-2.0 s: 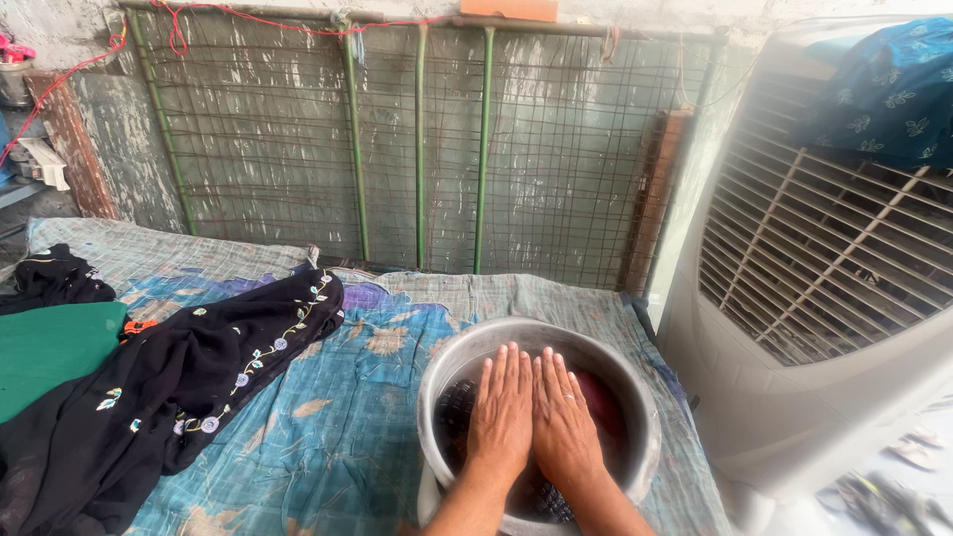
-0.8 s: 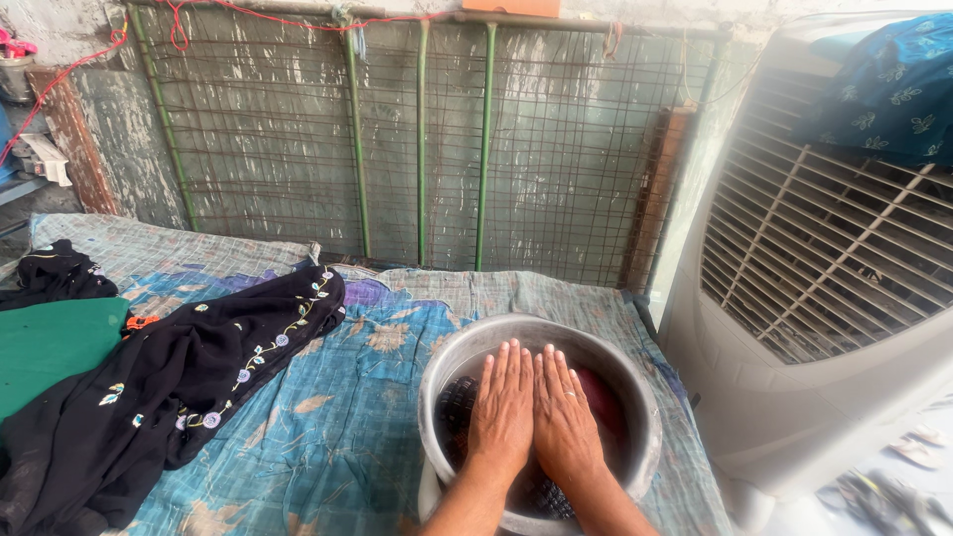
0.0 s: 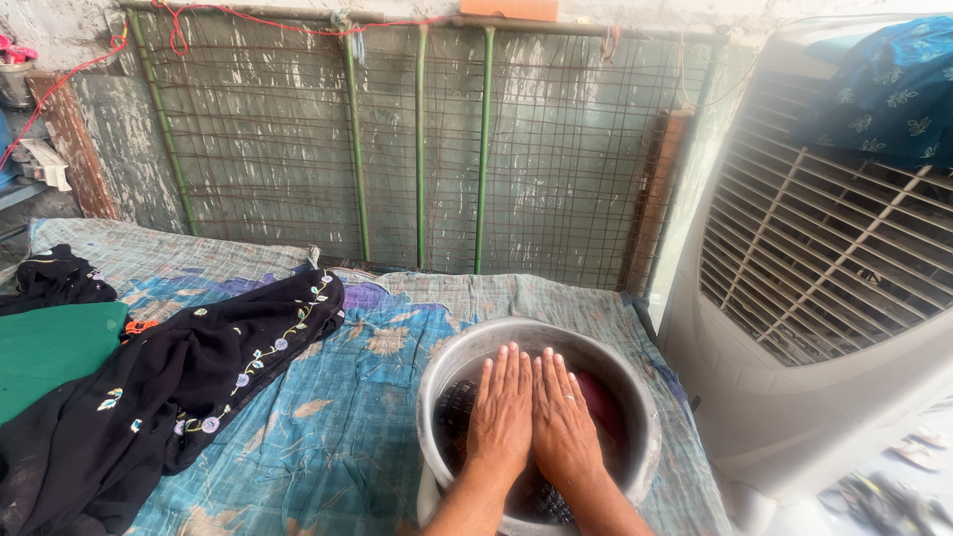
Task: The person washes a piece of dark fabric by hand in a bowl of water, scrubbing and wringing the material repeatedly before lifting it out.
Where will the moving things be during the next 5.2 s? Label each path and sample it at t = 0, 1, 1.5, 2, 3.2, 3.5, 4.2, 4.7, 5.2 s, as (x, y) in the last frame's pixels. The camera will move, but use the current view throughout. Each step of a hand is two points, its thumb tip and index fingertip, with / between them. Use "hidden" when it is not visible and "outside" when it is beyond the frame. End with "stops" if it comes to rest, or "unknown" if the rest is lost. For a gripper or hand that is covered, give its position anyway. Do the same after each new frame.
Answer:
dark checked fabric: (529, 462) (529, 462) (529, 462) (529, 462) (529, 462) (529, 462) (529, 462) (529, 439) (527, 443)
left hand: (516, 401)/(523, 354) (514, 398)/(523, 351) (516, 398)/(521, 350) (514, 400)/(522, 352) (513, 392)/(521, 348) (515, 400)/(516, 354) (515, 403)/(519, 356) (528, 436)/(506, 396) (511, 413)/(506, 407)
right hand: (539, 405)/(536, 361) (539, 405)/(536, 361) (540, 406)/(538, 362) (539, 406)/(537, 361) (538, 406)/(537, 360) (535, 410)/(534, 364) (537, 412)/(535, 367) (528, 435)/(546, 409) (542, 429)/(545, 424)

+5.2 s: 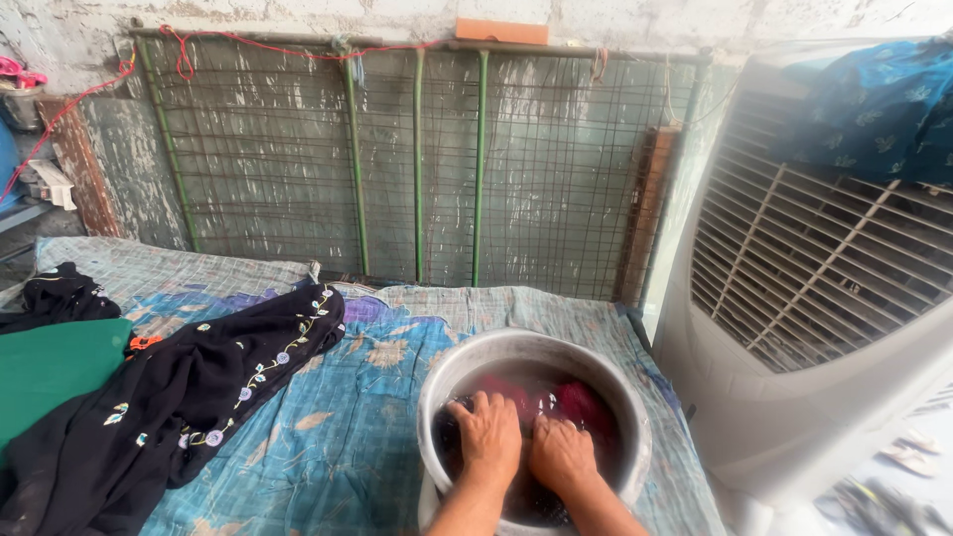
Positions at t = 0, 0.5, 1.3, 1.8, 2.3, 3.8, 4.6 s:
dark checked fabric: (524, 447) (541, 416) (530, 435) (538, 428) (528, 407) (524, 412) (517, 419)
left hand: (508, 418)/(504, 413) (523, 389)/(527, 364) (541, 517)/(516, 424) (547, 432)/(528, 405) (520, 374)/(484, 372) (503, 365)/(490, 362) (488, 371)/(502, 378)
right hand: (539, 434)/(541, 430) (555, 391)/(570, 374) (563, 449)/(554, 440) (565, 428)/(560, 411) (523, 420)/(545, 362) (523, 430)/(535, 396) (523, 420)/(528, 415)

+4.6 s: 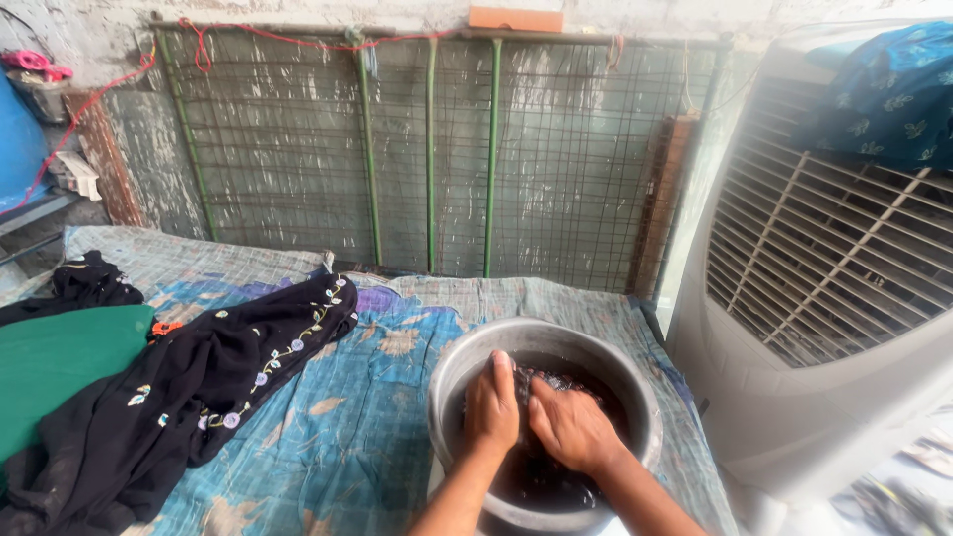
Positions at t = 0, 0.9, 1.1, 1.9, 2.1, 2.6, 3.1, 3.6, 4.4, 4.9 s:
dark checked fabric: (526, 402) (522, 403) (527, 401) (550, 395) (538, 397) (533, 375) (540, 378) (538, 377) (534, 393) (548, 405)
left hand: (498, 355)/(512, 363) (474, 344)/(463, 345) (466, 343)/(455, 347) (578, 405)/(539, 365) (537, 362)/(517, 358) (531, 355)/(496, 353) (545, 367)/(506, 347) (541, 384)/(528, 363) (519, 354)/(521, 366) (533, 369)/(535, 376)
right hand: (532, 404)/(538, 399) (512, 438)/(546, 376) (522, 440)/(547, 389) (583, 358)/(563, 364) (549, 378)/(549, 374) (548, 373)/(567, 362) (571, 368)/(564, 374) (558, 368)/(556, 381) (536, 400)/(546, 415) (564, 370)/(566, 388)

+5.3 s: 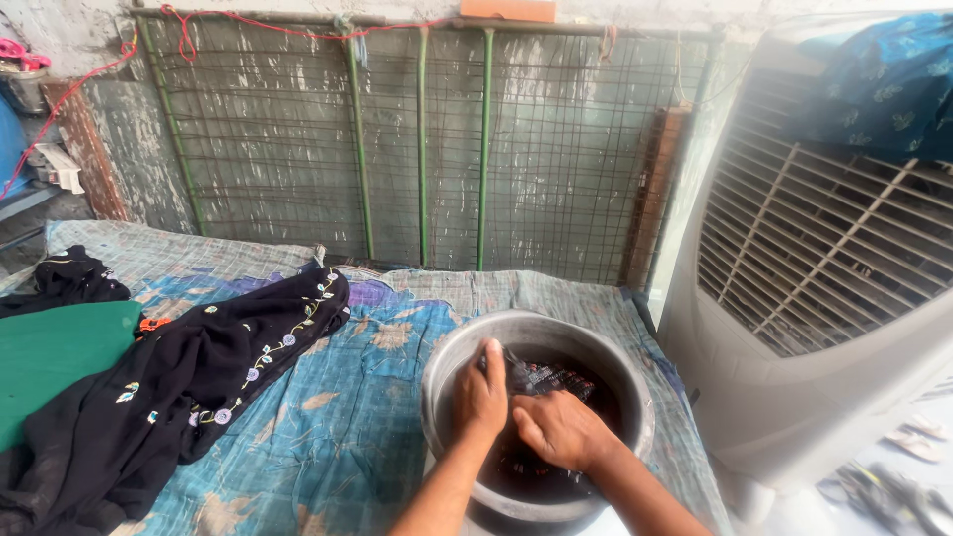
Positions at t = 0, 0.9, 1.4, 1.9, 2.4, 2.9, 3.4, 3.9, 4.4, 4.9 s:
dark checked fabric: (530, 387) (531, 407) (532, 410) (523, 399) (529, 401) (536, 406) (533, 415) (540, 417) (542, 398) (543, 418)
left hand: (493, 344)/(498, 346) (510, 349)/(519, 386) (523, 363)/(527, 378) (500, 343)/(486, 340) (505, 421)/(503, 425) (510, 482)/(510, 440) (516, 476)/(488, 372) (519, 472)/(491, 370) (497, 392)/(492, 369) (494, 406)/(511, 391)
right hand: (519, 413)/(527, 417) (549, 371)/(550, 390) (542, 371)/(552, 379) (551, 377)/(560, 383) (531, 418)/(543, 425) (547, 471)/(541, 460) (545, 468)/(555, 411) (547, 434)/(568, 399) (553, 398)/(569, 359) (558, 373)/(565, 402)

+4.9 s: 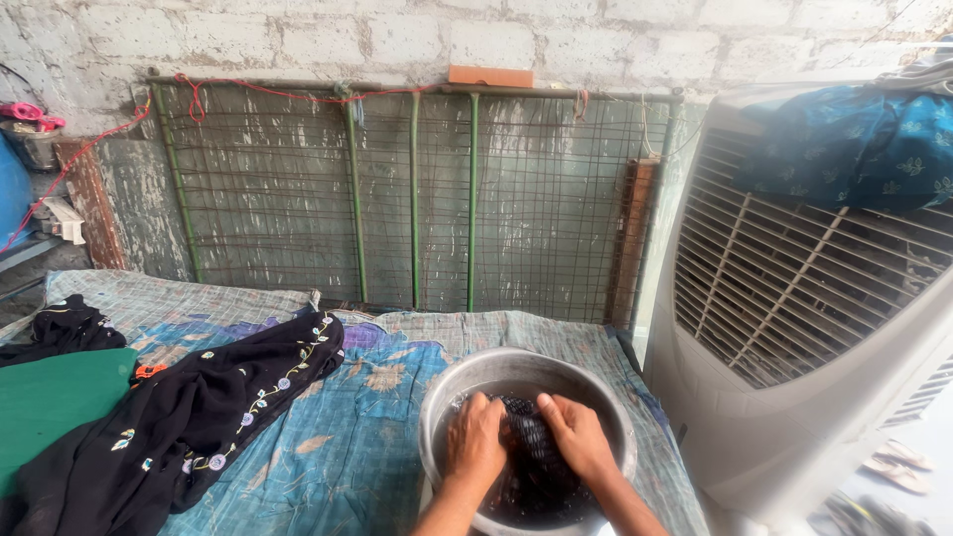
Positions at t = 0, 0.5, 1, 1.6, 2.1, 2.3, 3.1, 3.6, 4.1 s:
dark checked fabric: (530, 442) (508, 438) (513, 436) (510, 438) (514, 442) (510, 436) (526, 452) (523, 459) (517, 448)
left hand: (485, 432)/(500, 417) (512, 488)/(492, 438) (499, 511)/(496, 415) (493, 500)/(486, 408) (484, 492)/(491, 421) (480, 486)/(496, 411) (542, 415)/(523, 385) (537, 419)/(520, 410) (520, 456)/(506, 421)
right hand: (542, 399)/(550, 427) (525, 492)/(540, 470) (533, 502)/(545, 470) (528, 481)/(553, 470) (538, 483)/(551, 454) (532, 475)/(546, 453) (536, 475)/(545, 445) (539, 470)/(547, 449) (544, 475)/(550, 455)

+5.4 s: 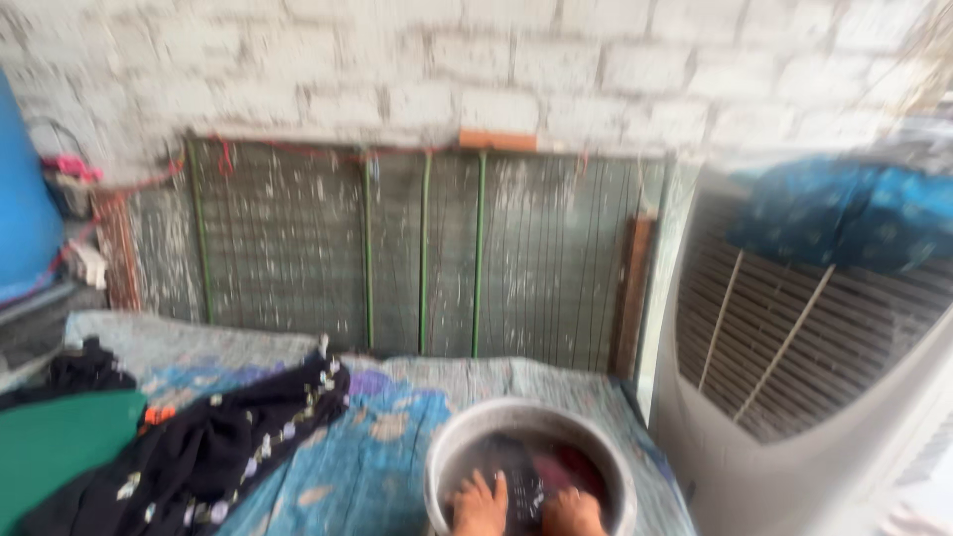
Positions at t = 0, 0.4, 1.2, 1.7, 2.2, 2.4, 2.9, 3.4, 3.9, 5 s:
dark checked fabric: (515, 484) (515, 473) (525, 458) (559, 448) (561, 454) (561, 453) (537, 461) (550, 490) (533, 444) (540, 440)
left hand: (500, 523)/(497, 473) (513, 507)/(505, 485) (497, 413)/(488, 399) (537, 379)/(527, 368) (540, 381)/(530, 368) (541, 384)/(535, 376) (503, 417)/(498, 404) (496, 481)/(541, 422) (518, 460)/(495, 452) (515, 359)/(528, 378)
right hand: (539, 535)/(553, 506) (550, 535)/(562, 501) (540, 520)/(577, 452) (560, 483)/(602, 449) (558, 486)/(601, 456) (558, 487)/(599, 457) (556, 492)/(600, 436) (566, 480)/(578, 457) (561, 393)/(553, 402) (557, 424)/(561, 405)

